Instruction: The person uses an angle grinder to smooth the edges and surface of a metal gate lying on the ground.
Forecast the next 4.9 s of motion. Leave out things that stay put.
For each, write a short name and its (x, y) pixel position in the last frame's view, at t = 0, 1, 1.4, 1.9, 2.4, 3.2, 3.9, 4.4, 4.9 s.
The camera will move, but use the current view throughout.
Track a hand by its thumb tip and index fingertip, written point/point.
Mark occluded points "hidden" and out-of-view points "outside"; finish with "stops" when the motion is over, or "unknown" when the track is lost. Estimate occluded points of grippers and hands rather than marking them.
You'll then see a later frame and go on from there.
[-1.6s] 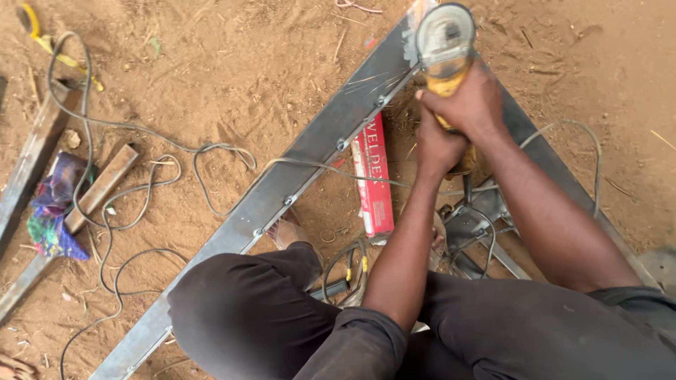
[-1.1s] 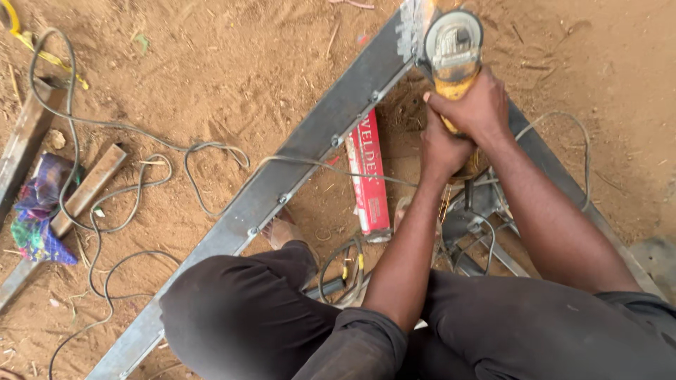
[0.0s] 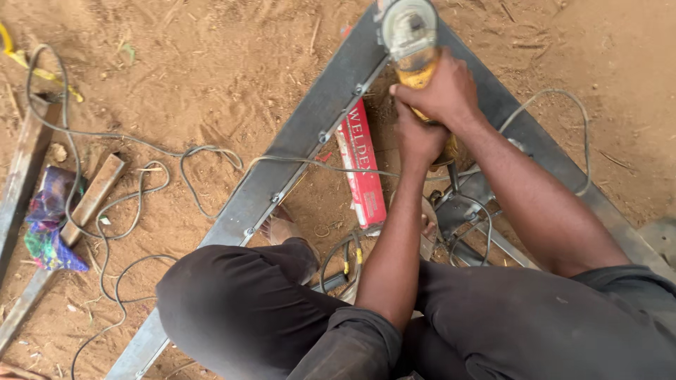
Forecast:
yellow angle grinder: (419, 76) (428, 70) (423, 73) (415, 99) (409, 118) (396, 121) (392, 123) (393, 123) (396, 127)
left hand: (454, 113)/(410, 87) (460, 111)/(417, 80) (455, 110)/(411, 82) (453, 132)/(407, 112) (444, 142)/(402, 128) (432, 141)/(396, 131) (432, 142)/(389, 128) (432, 144)/(400, 134) (434, 142)/(393, 130)
right hand: (397, 90)/(433, 61) (405, 87)/(441, 50) (397, 89)/(430, 59) (395, 113)/(422, 78) (389, 136)/(414, 99) (383, 137)/(407, 98) (381, 138)/(407, 98) (379, 137)/(400, 94) (384, 140)/(406, 104)

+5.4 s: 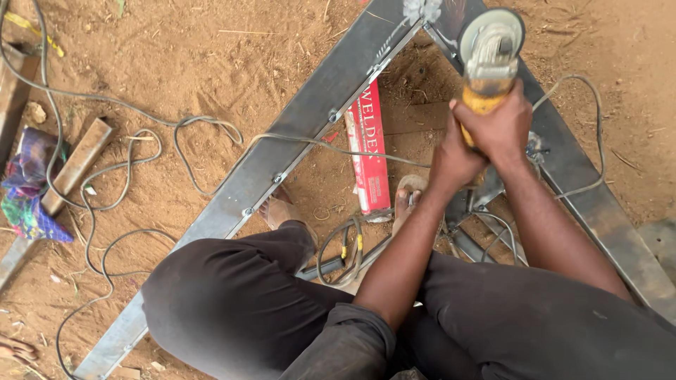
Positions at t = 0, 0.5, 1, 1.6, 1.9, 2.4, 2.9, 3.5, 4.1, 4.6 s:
yellow angle grinder: (484, 97) (470, 106) (483, 111) (478, 107) (463, 107) (481, 118) (487, 139) (571, 199) outside (354, 236)
left hand: (494, 151)/(455, 102) (491, 149)/(461, 115) (489, 155)/(459, 111) (491, 149)/(462, 112) (483, 144)/(455, 114) (489, 161)/(458, 119) (493, 185)/(460, 141) (473, 265)/(481, 194) (393, 158)/(394, 145) (179, 320)/(182, 257)
right hand: (456, 103)/(497, 84) (442, 113)/(484, 92) (456, 111)/(496, 95) (451, 110)/(492, 91) (435, 113)/(475, 91) (453, 121)/(488, 105) (464, 139)/(477, 133) (557, 193)/(566, 185) outside (353, 229)/(345, 222)

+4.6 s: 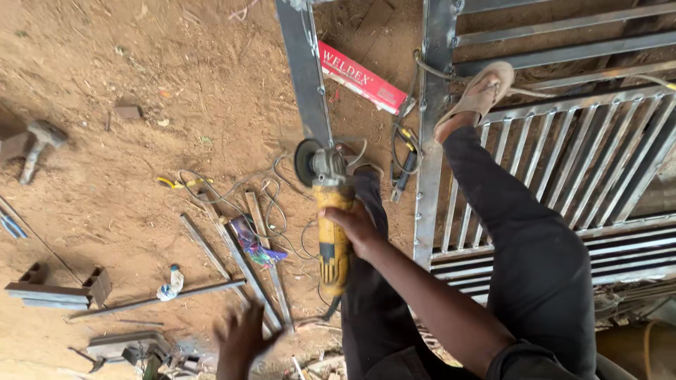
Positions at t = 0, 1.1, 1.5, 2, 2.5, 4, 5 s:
yellow angle grinder: (333, 209) (391, 54) (391, 51) (397, 48) (395, 45) (413, 43) (413, 46)
left hand: (290, 302)/(268, 275) (419, 84)/(379, 60) (422, 86)/(378, 61) (422, 86)/(381, 61) (421, 82)/(379, 55) (434, 83)/(395, 55) (440, 81)/(399, 53)
right hand: (324, 211)/(325, 201) (376, 64)/(395, 44) (375, 61)/(395, 46) (380, 56)/(397, 42) (378, 58)/(399, 44) (394, 49)/(416, 35) (393, 53)/(416, 35)

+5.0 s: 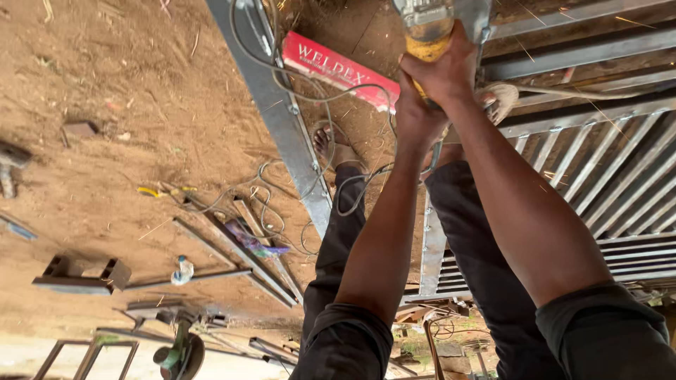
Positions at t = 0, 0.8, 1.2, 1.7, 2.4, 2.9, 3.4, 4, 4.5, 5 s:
yellow angle grinder: (430, 46) (431, 50) (424, 44) (445, 34) (448, 27) (449, 26) (445, 22) (456, 11) (458, 8) (467, 10)
left hand: (465, 96)/(410, 59) (466, 99)/(408, 63) (461, 90)/(414, 65) (466, 92)/(425, 48) (468, 82)/(423, 40) (472, 80)/(428, 38) (476, 73)/(431, 32) (483, 68)/(436, 27) (482, 65)/(436, 23) (488, 71)/(444, 25)
right hand: (405, 56)/(437, 27) (407, 60)/(439, 29) (402, 63)/(432, 23) (417, 48)/(457, 15) (420, 41)/(455, 7) (423, 34)/(462, 1) (422, 34)/outside (430, 22)/outside (432, 20)/outside (438, 22)/outside

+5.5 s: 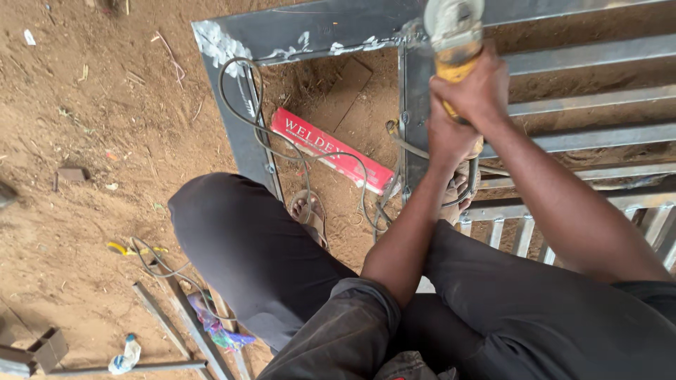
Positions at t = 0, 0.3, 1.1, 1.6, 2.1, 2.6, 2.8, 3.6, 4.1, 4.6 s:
yellow angle grinder: (458, 68) (457, 70) (449, 70) (444, 70) (443, 68) (443, 69) (437, 71) (440, 87) (428, 83) (427, 80)
left hand: (492, 116)/(440, 78) (484, 123)/(439, 86) (480, 120)/(430, 83) (475, 114)/(424, 81) (475, 112)/(424, 80) (474, 113)/(423, 83) (476, 110)/(425, 85) (481, 132)/(412, 93) (481, 128)/(407, 95) (479, 124)/(416, 94)
right hand: (433, 78)/(471, 47) (436, 79)/(468, 50) (424, 79)/(459, 49) (423, 79)/(452, 51) (421, 80)/(451, 49) (418, 79)/(449, 45) (416, 85)/(448, 50) (415, 100)/(449, 60) (407, 102)/(437, 48) (408, 98)/(441, 55)

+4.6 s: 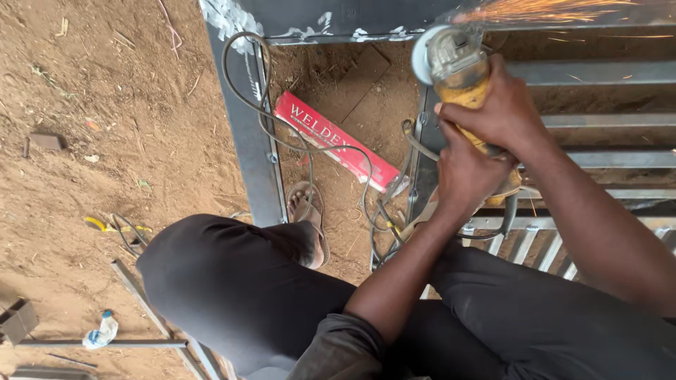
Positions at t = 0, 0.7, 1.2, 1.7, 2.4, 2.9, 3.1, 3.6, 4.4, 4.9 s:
yellow angle grinder: (466, 97) (472, 104) (471, 107) (478, 114) (487, 106) (496, 105) (498, 102) (488, 100) (492, 95) (494, 101)
left hand: (521, 150)/(451, 111) (519, 162)/(453, 113) (516, 172)/(451, 118) (517, 175)/(458, 121) (536, 173)/(469, 115) (537, 173)/(469, 111) (541, 169)/(472, 107) (541, 164)/(466, 109) (540, 166)/(468, 109) (538, 162)/(471, 106)
right hand: (442, 113)/(479, 73) (445, 118)/(489, 80) (447, 118)/(494, 83) (452, 119)/(499, 81) (459, 119)/(505, 82) (468, 111)/(513, 78) (466, 113)/(514, 75) (461, 111)/(507, 70) (466, 105)/(509, 71) (463, 112)/(510, 73)

